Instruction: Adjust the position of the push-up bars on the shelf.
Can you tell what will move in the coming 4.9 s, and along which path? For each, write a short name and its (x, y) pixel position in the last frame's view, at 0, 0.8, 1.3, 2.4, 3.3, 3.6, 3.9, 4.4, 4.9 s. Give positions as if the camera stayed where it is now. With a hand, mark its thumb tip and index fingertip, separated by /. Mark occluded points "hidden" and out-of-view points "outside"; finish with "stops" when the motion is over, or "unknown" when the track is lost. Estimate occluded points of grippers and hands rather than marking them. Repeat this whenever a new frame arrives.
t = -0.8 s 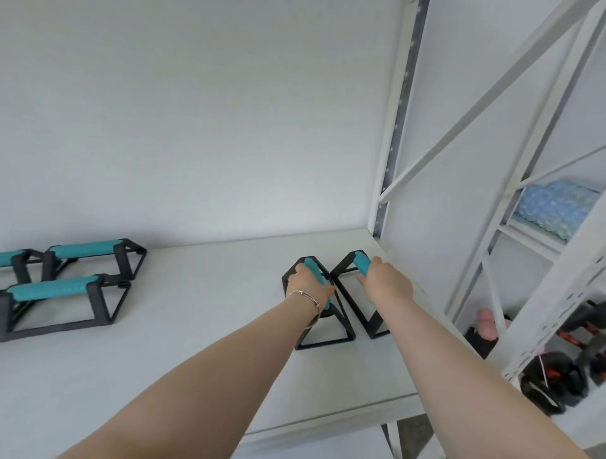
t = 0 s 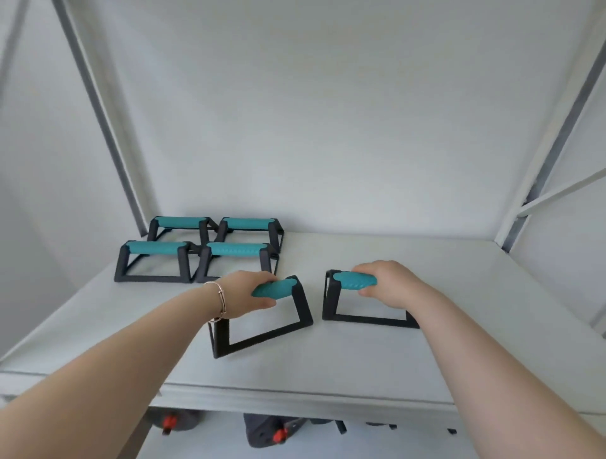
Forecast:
black push-up bar with teal grip: (261, 310) (125, 301) (130, 300) stops
black push-up bar with teal grip: (369, 295) (211, 305) (215, 306) (217, 302) stops
left hand: (274, 299)/(277, 282) (132, 289)/(151, 274) (141, 285)/(156, 273) (144, 283)/(159, 271) stops
right hand: (362, 290)/(353, 282) (202, 297)/(200, 280) (200, 290)/(204, 279) (198, 285)/(206, 274) stops

